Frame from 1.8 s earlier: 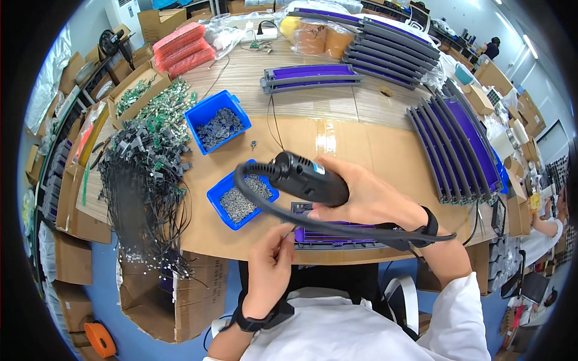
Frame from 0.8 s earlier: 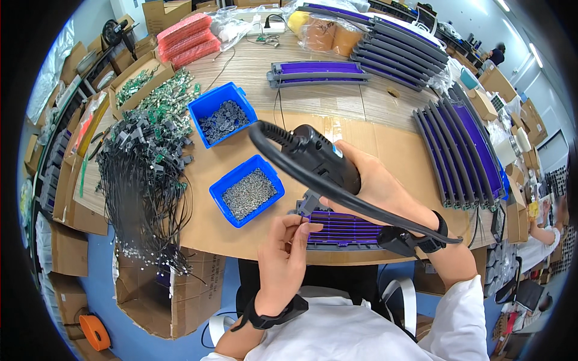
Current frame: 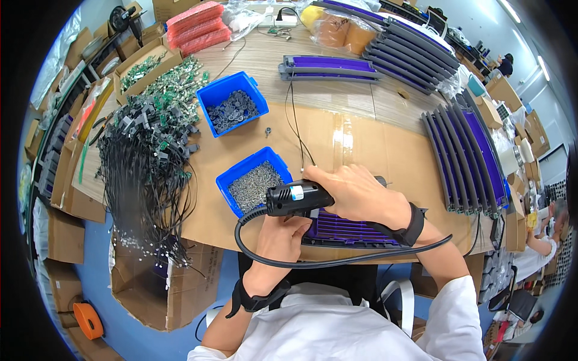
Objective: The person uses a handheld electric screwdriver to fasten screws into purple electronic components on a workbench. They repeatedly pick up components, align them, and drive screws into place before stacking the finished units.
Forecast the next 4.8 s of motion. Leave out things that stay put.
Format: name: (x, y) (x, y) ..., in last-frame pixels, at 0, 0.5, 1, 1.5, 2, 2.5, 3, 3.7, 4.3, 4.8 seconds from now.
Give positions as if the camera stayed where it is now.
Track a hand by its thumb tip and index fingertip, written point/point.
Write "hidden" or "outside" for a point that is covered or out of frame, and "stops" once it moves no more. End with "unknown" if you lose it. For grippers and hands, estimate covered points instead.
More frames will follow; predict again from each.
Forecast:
black electric screwdriver: (300, 198) (314, 182) (316, 188) (304, 192) (302, 196) (353, 126) (331, 138) (344, 133) stops
purple and gray grille housing: (357, 228) (361, 229) (361, 232) (352, 235) (350, 234) stops
small gray connector with black wire: (312, 213) (316, 212) (315, 218) (307, 218) (304, 220) stops
left hand: (303, 230)/(305, 222) (311, 223)/(310, 200) (312, 225)/(309, 208) (302, 228)/(302, 207) (301, 229)/(299, 209) (300, 228)/(299, 209) (300, 228)/(299, 210) (299, 228)/(286, 193) stops
right hand: (326, 204)/(314, 179) (328, 203)/(325, 171) (328, 210)/(323, 177) (321, 212)/(311, 184) (318, 214)/(307, 189) (303, 142)/(323, 94) (287, 150)/(306, 112) (300, 140)/(323, 104) (307, 138)/(328, 100) (306, 142)/(328, 102)

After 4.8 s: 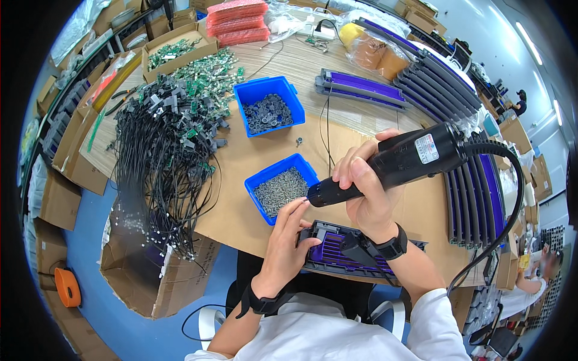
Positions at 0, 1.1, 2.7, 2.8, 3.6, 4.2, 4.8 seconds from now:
black electric screwdriver: (390, 164) (398, 167) (408, 198) (406, 198) (420, 176) (375, 156) (391, 158)
left hand: (316, 242)/(310, 202) (317, 241)/(317, 211) (319, 240)/(319, 222) (318, 240)/(318, 222) (319, 241)/(318, 224) (318, 241)/(319, 223) (317, 240)/(312, 206)
right hand: (354, 163)/(377, 129) (351, 172)/(374, 137) (344, 219)/(368, 183) (343, 223)/(365, 186) (364, 192)/(382, 147) (327, 161)/(348, 131) (352, 156)/(375, 125)

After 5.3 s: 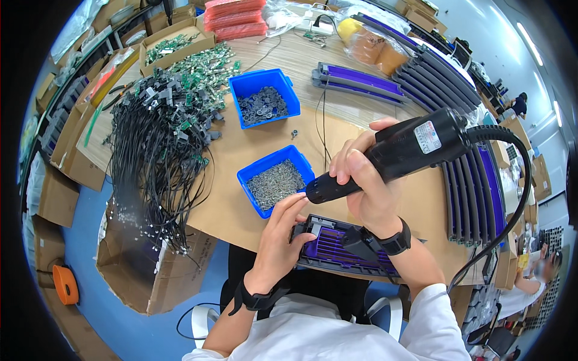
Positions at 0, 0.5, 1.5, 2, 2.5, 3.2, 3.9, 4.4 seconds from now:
black electric screwdriver: (393, 154) (411, 163) (380, 184) (373, 185) (404, 176) (477, 256) (486, 269) (476, 264)
purple and gray grille housing: (356, 247) (354, 248) (354, 251) (356, 251) (360, 249) (395, 263) (411, 256) (437, 107)
small gray connector with black wire: (315, 229) (316, 228) hidden hidden hidden hidden hidden (345, 88)
left hand: (311, 237)/(309, 200) (312, 236)/(311, 215) (314, 235)/(312, 217) (313, 236)/(312, 216) (306, 235)/(308, 206) (317, 245)/(321, 231) (324, 253)/(343, 241) (358, 74)/(351, 39)
right hand: (351, 155)/(369, 117) (358, 172)/(381, 130) (316, 208)/(334, 165) (308, 218)/(325, 180) (351, 205)/(366, 158) (461, 253)/(477, 228) (484, 263)/(496, 247) (464, 260)/(478, 246)

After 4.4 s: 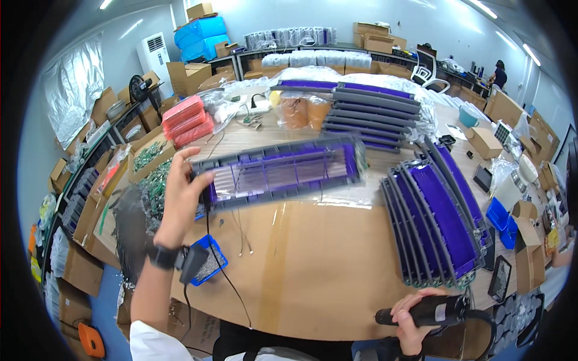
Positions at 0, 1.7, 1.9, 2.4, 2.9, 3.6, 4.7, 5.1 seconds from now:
black electric screwdriver: (424, 312) (471, 325) (471, 321) (464, 307) (463, 308) (458, 308) (391, 242) (400, 286)
purple and gray grille housing: (278, 172) (286, 140) stops
purple and gray grille housing: (444, 217) (444, 217) (444, 217) (441, 221) (438, 222) (430, 220) (308, 227) (308, 274)
purple and gray grille housing: hidden hidden hidden (422, 230) (421, 229) (417, 226) (311, 237) (313, 279)
purple and gray grille housing: hidden hidden hidden (414, 235) (413, 234) (410, 232) (324, 249) (309, 227)
left hand: (212, 176)/(203, 150) (321, 168)/(322, 138) (375, 168)/(370, 156) (412, 163)/(396, 164) (407, 165)/(398, 168) (391, 160)/(388, 162) (245, 226)/(248, 224) (244, 273)/(243, 269)
right hand: (399, 312)/(428, 288) (458, 318)/(483, 298) (463, 311)/(481, 297) (456, 298)/(470, 282) (450, 299)/(468, 284) (445, 298)/(465, 284) (375, 240)/(385, 223) (381, 286)/(394, 263)

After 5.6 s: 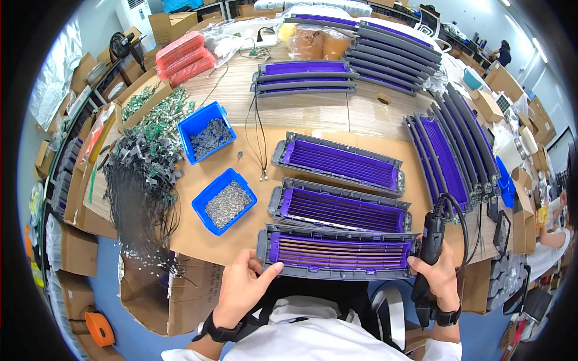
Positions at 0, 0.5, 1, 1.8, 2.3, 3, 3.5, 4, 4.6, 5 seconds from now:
black electric screwdriver: (428, 262) (415, 258) (450, 240) (454, 214) (347, 222) (361, 195) (314, 215) (284, 205) (268, 208) (271, 217)
purple and gray grille housing: (340, 253) (338, 245) (328, 236) (328, 236) (328, 236) (328, 236) (328, 236) (330, 242) (328, 246) (329, 252)
small gray connector with black wire: hidden hidden hidden hidden hidden (226, 260) (273, 229) (274, 224) (275, 229) (274, 238)
left hand: (279, 265)/(263, 259) (288, 264)/(289, 231) (237, 239)/(227, 213) (124, 146)/(124, 137) unknown
right hand: (412, 259)/(420, 240) (400, 262)/(412, 236) (441, 228)/(455, 208) (409, 214)/(438, 179) (334, 227)/(337, 213) (356, 224)/(364, 187) (341, 223)/(332, 205) (298, 222)/(295, 197) (292, 219)/(283, 196) (292, 226)/(284, 207)

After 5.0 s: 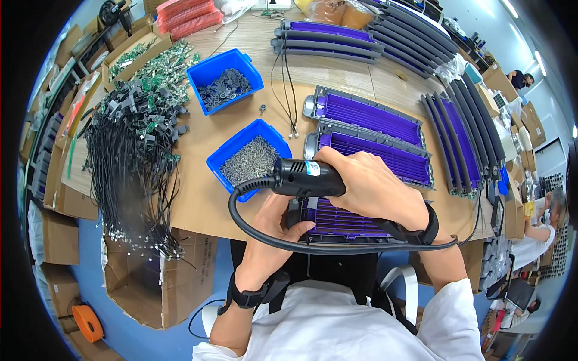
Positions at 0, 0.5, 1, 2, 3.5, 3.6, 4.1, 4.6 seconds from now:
black electric screwdriver: (309, 179) (309, 176) (311, 175) (308, 151) (356, 112) (361, 109) (360, 112) (359, 115)
purple and gray grille housing: (361, 221) (363, 221) (362, 220) (347, 223) stops
small gray connector with black wire: (310, 204) (310, 203) (311, 202) (295, 208) (289, 205) stops
left hand: (312, 222)/(304, 189) (313, 214)/(308, 189) (308, 211)/(307, 187) (293, 218)/(291, 197) (289, 214)/(280, 187) (290, 214)/(278, 181) (293, 214)/(275, 172) (293, 215)/(276, 174)
right hand: (333, 190)/(327, 167) (328, 190)/(326, 164) (327, 193)/(322, 165) (310, 183)/(308, 144) (306, 116)/(332, 77) (312, 113)/(337, 74) (310, 117)/(336, 75) (307, 123)/(333, 80)

